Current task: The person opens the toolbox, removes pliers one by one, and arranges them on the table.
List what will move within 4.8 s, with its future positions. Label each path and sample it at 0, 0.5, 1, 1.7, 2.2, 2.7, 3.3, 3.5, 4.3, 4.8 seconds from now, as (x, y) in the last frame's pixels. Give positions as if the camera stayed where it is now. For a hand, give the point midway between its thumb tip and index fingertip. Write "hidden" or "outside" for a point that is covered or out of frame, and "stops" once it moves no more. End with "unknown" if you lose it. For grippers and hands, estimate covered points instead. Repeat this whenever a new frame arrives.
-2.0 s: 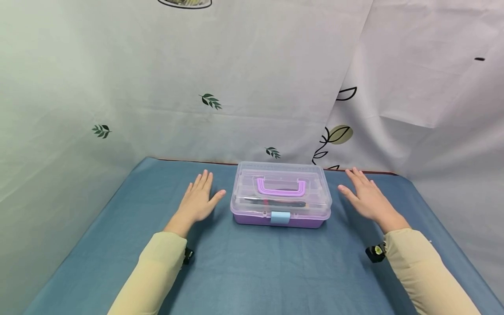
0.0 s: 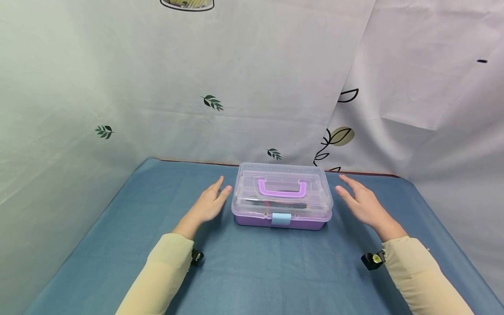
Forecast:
left hand: (222, 182) (224, 182) (226, 181) (232, 181) (232, 182) (233, 184) stops
right hand: (338, 183) (335, 183) (333, 183) (330, 181) (326, 183) (319, 185) (307, 199) (300, 207) (290, 225) (288, 226)

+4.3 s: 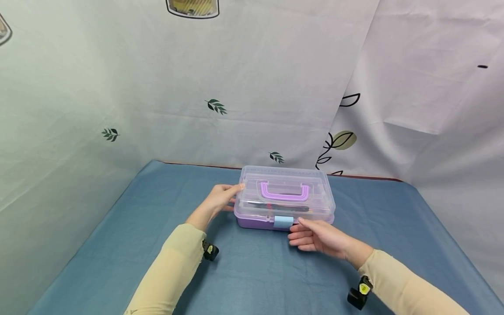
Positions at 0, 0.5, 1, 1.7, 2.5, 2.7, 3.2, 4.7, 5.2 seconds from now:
right hand: (292, 227) (291, 228) (287, 227) (285, 227) (287, 225) (287, 225) (286, 225) (286, 237) (287, 238)

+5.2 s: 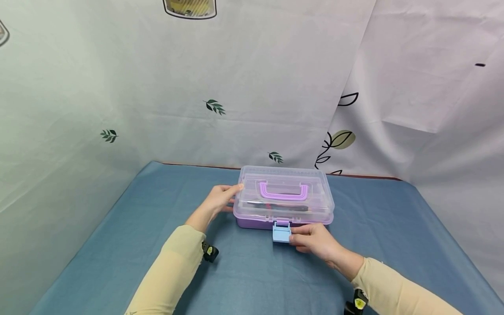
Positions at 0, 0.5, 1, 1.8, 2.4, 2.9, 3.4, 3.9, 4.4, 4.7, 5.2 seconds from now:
right hand: (286, 238) (286, 236) (287, 237) (287, 237) (288, 235) (291, 230) (301, 212) (317, 197) (321, 196) (320, 199) (320, 205)

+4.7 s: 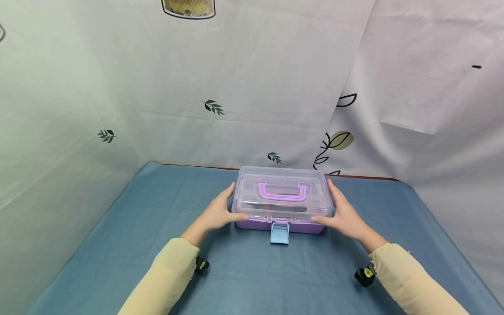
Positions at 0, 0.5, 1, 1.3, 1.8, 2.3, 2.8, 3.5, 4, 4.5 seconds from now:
left hand: (237, 200) (239, 203) (239, 202) (240, 200) (239, 195) (239, 189) (238, 183) (235, 177) (235, 172) (236, 168)
right hand: (319, 199) (319, 205) (319, 204) (321, 201) (322, 198) (324, 192) (324, 187) (323, 181) (323, 175) (322, 170)

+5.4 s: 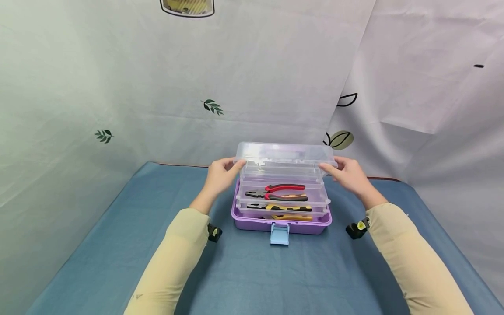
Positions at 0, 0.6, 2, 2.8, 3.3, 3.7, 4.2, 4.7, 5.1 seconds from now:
right hand: (320, 163) (322, 162) (325, 153) (327, 154) (326, 155) (326, 158) stops

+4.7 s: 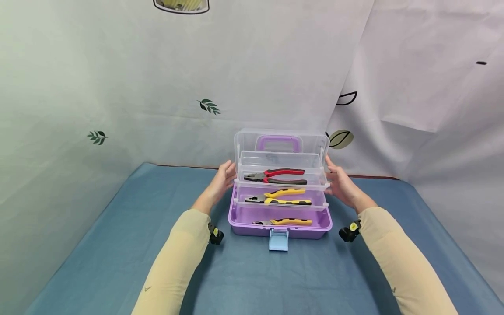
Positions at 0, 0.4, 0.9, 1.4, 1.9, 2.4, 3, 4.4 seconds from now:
purple toolbox with clear lid: (281, 186) (280, 189) (280, 189) (280, 190) (279, 191) (279, 190) (280, 191) (279, 201)
right hand: (326, 160) (325, 160) (327, 158) (326, 161) (325, 161) (324, 161) (322, 161) (319, 170)

